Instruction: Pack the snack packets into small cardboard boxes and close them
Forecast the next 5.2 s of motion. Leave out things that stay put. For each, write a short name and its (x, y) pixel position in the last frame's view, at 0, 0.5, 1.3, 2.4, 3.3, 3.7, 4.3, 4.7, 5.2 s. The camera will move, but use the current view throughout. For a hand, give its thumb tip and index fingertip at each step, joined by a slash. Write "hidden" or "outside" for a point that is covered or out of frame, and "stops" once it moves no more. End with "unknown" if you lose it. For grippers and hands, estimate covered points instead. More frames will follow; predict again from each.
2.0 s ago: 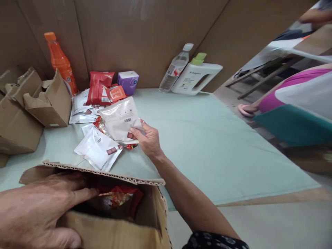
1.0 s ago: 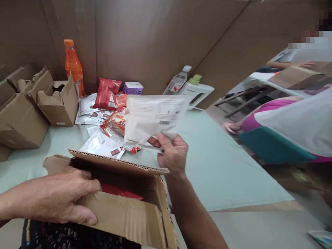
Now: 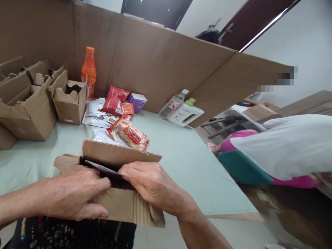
long cardboard box with clear tape: (117, 183) (116, 189) (119, 190) (119, 192) (117, 191) (118, 189) (118, 191) (118, 189) (119, 193)
left hand: (99, 213)/(95, 200) (98, 214)/(100, 201) (106, 212)/(110, 197) (101, 215)/(113, 198) (101, 214)/(111, 193) (104, 204)/(109, 192) (101, 205)/(107, 191) (100, 202)/(109, 190) (99, 203)/(107, 193)
right hand: (126, 172)/(119, 180) (157, 134)/(152, 136) (110, 158)/(108, 151) (108, 160)/(106, 159) (113, 158)/(111, 157) (115, 156)/(111, 156) (115, 159)/(114, 160) (115, 163)/(112, 160) (114, 163)/(110, 161)

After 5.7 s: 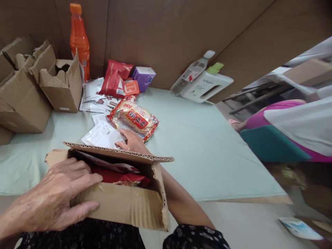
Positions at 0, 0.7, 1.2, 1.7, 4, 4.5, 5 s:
long cardboard box with clear tape: (114, 185) (116, 185) (111, 195) (104, 209) (112, 195) (112, 185) (114, 184)
white snack pouch: (104, 136) (174, 109) (182, 138) (134, 152) (96, 169) (101, 180) (104, 180)
right hand: (116, 144)/(115, 133) (170, 131)/(174, 133) (208, 160)/(224, 167) (162, 169)/(162, 169) (107, 175)/(98, 177) (133, 178)/(115, 169) (144, 175)/(132, 175)

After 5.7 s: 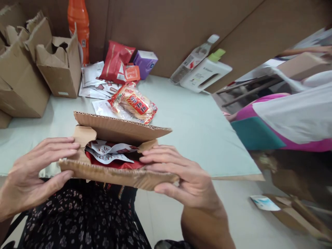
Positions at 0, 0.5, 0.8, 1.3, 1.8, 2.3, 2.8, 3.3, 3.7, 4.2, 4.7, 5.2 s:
long cardboard box with clear tape: (117, 154) (116, 156) (114, 155) (115, 156) (113, 155) (114, 156) (114, 157) (115, 155) (113, 156) (113, 156) (113, 157) (100, 163)
left hand: (68, 168)/(81, 152) (80, 161)/(86, 133) (83, 169)/(88, 140) (80, 175)/(84, 139) (79, 174)/(81, 139) (78, 173)/(79, 137) (78, 173)/(79, 138) (80, 169)/(80, 137) (79, 168)/(80, 137) (80, 168)/(79, 137) (79, 167)/(71, 135) (63, 185)/(64, 153)
right hand: (158, 190)/(144, 169) (145, 176)/(148, 146) (152, 188)/(140, 153) (158, 186)/(143, 152) (155, 170)/(143, 152) (155, 168)/(142, 152) (157, 165)/(143, 152) (156, 165)/(142, 152) (157, 165)/(142, 152) (156, 164)/(143, 151) (155, 159)/(142, 152) (141, 151)/(129, 152)

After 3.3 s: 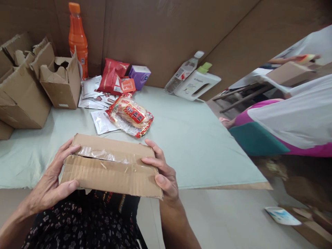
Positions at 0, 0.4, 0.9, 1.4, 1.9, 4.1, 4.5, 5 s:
long cardboard box with clear tape: (112, 165) (110, 166) (110, 166) (110, 167) (97, 173) (40, 118) (42, 115) (42, 115)
left hand: (79, 179)/(80, 147) (78, 178)/(79, 147) (79, 179)/(78, 147) (77, 178)/(71, 145) (61, 196)/(63, 163) (45, 148)/(16, 132) (45, 153)/(0, 136) (75, 163)/(78, 155)
right hand: (154, 175)/(140, 162) (155, 175)/(139, 162) (154, 173)/(140, 161) (152, 169)/(140, 162) (138, 160)/(127, 162) (70, 131)/(68, 112) (71, 132)/(69, 114) (77, 127)/(80, 121)

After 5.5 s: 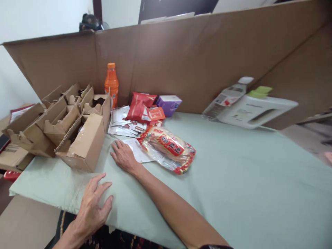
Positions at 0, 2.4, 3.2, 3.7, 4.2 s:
long cardboard box with clear tape: (83, 142) (207, 218) outside outside (299, 140)
left hand: (106, 192)/(110, 185) (141, 206)/(161, 190) (213, 200)/(235, 185) (174, 223)/(197, 218) (100, 139)/(97, 125)
right hand: (111, 152)/(111, 146) outside/(241, 224) outside outside (245, 210)/(240, 203)

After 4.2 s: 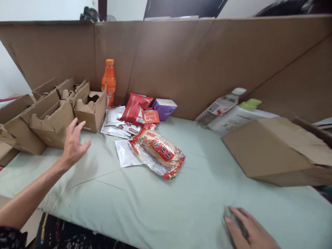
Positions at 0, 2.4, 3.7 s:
red and clear rice cracker packet: (158, 151) (293, 90) (101, 159)
small cardboard box with torn flaps: (91, 109) hidden (103, 177)
right hand: (223, 216)/(219, 209) (266, 158)/(263, 145) (131, 166)/(136, 180)

